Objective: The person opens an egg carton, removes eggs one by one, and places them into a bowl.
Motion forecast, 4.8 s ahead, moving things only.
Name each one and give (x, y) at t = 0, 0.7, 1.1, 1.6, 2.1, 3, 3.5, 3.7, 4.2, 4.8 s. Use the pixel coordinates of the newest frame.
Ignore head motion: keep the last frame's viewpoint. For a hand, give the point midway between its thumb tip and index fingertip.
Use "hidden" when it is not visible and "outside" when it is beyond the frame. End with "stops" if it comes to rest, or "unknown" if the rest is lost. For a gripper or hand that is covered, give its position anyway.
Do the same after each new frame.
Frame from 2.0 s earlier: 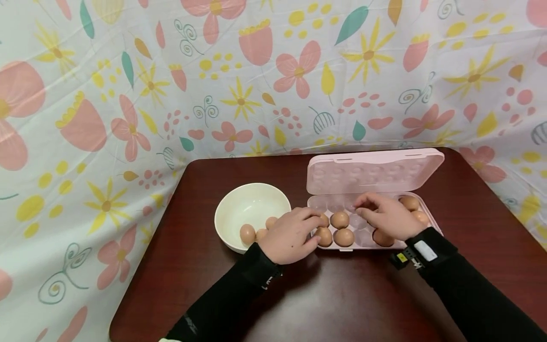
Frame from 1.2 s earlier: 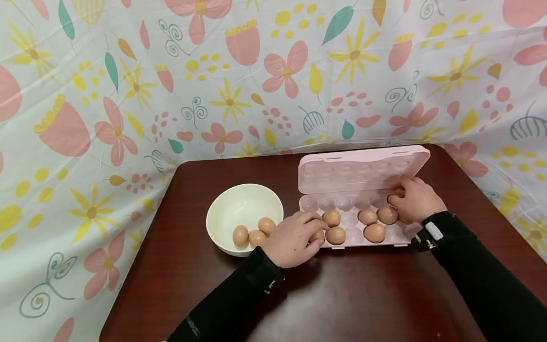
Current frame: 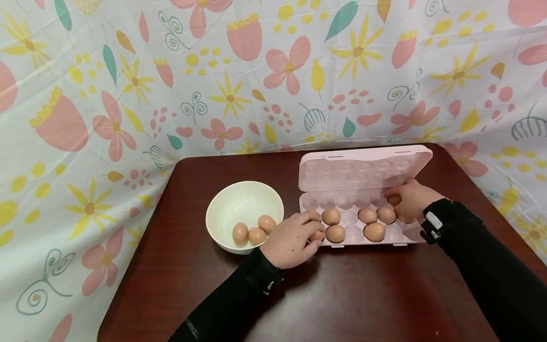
brown egg: (394, 199) (394, 196) (393, 195) (393, 194) (385, 194) (346, 206) (331, 212) (325, 213) (318, 216) (309, 218)
left hand: (328, 238) (327, 237) (330, 234) (330, 232) (330, 230) (333, 226) (334, 220) (335, 220) (329, 219) (323, 219)
right hand: (401, 206) (398, 200) (397, 195) (395, 191) (387, 192) (352, 203) (337, 208) (332, 209) (328, 211) (319, 213)

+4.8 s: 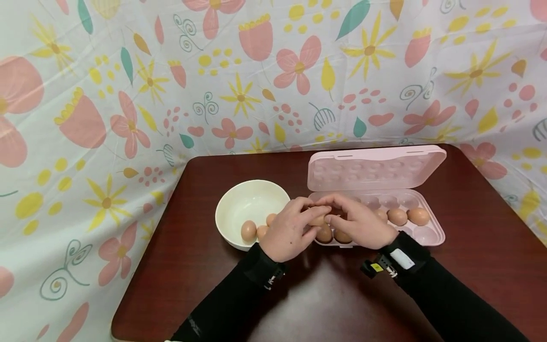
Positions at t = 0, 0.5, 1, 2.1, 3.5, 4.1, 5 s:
brown egg: (317, 218) (295, 216) (259, 218) (240, 225) (239, 224) (239, 220) (240, 214)
left hand: (332, 218) (306, 215) (270, 218) (249, 223) (251, 215) (264, 209) (297, 214)

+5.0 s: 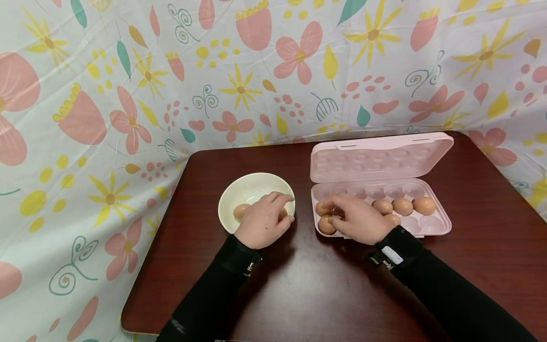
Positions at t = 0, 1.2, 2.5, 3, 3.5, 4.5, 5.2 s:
brown egg: (327, 224) (326, 223) (320, 216) (313, 214) (311, 214) (296, 215) (264, 213)
left hand: (301, 207) (323, 220) (323, 216) (324, 215) (322, 216) (307, 216) (273, 212)
right hand: (335, 214) (331, 222) (325, 215) (323, 211) (320, 211) (321, 210) (324, 209)

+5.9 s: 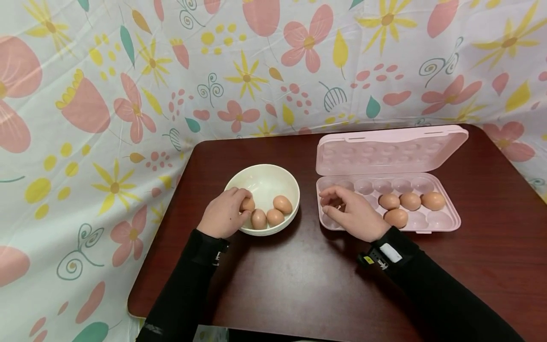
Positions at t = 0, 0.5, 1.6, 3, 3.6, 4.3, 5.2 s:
brown egg: (247, 204) (251, 213) (251, 215) stops
left hand: (258, 205) (259, 213) (265, 210) (325, 205) (326, 209) (319, 208) (314, 202)

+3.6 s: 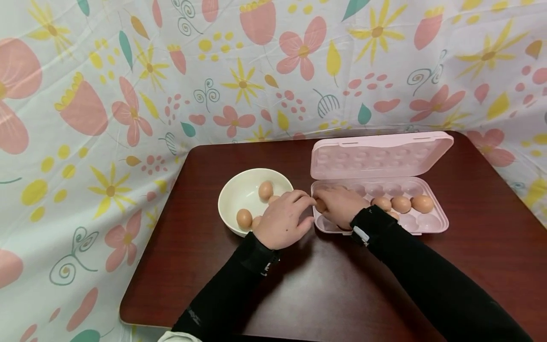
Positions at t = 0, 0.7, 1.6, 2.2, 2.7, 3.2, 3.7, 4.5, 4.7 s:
brown egg: (320, 204) (321, 206) (321, 201) (312, 195) (304, 192) (292, 195) (264, 197) (237, 205) (238, 207)
left hand: (321, 211) (314, 210) (310, 205) (315, 199) (315, 193) (302, 196) (274, 197) (248, 202) (250, 205)
right hand: (330, 208) (331, 203) (326, 196) (318, 192) (307, 191) (304, 192) (310, 196) (316, 197) (318, 198)

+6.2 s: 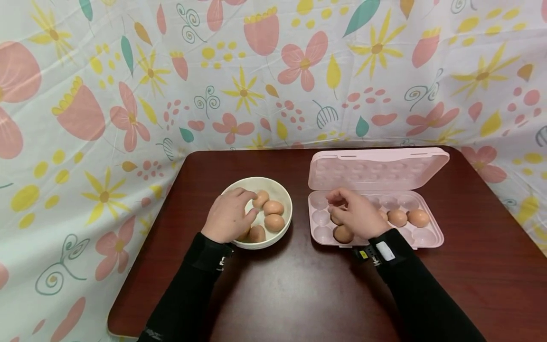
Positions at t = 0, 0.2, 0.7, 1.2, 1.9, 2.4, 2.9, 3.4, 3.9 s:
brown egg: (338, 217) (338, 217) (338, 217) (339, 215) (338, 213) (337, 214) (337, 214) (337, 212) (327, 211)
left hand: (264, 204) (275, 207) (294, 211) (307, 215) (319, 223) (320, 224) (318, 225) (320, 224) (322, 221)
right hand: (337, 204) (340, 204) (342, 207) (343, 209) (346, 213) (343, 215) (341, 213) (339, 212) (327, 210)

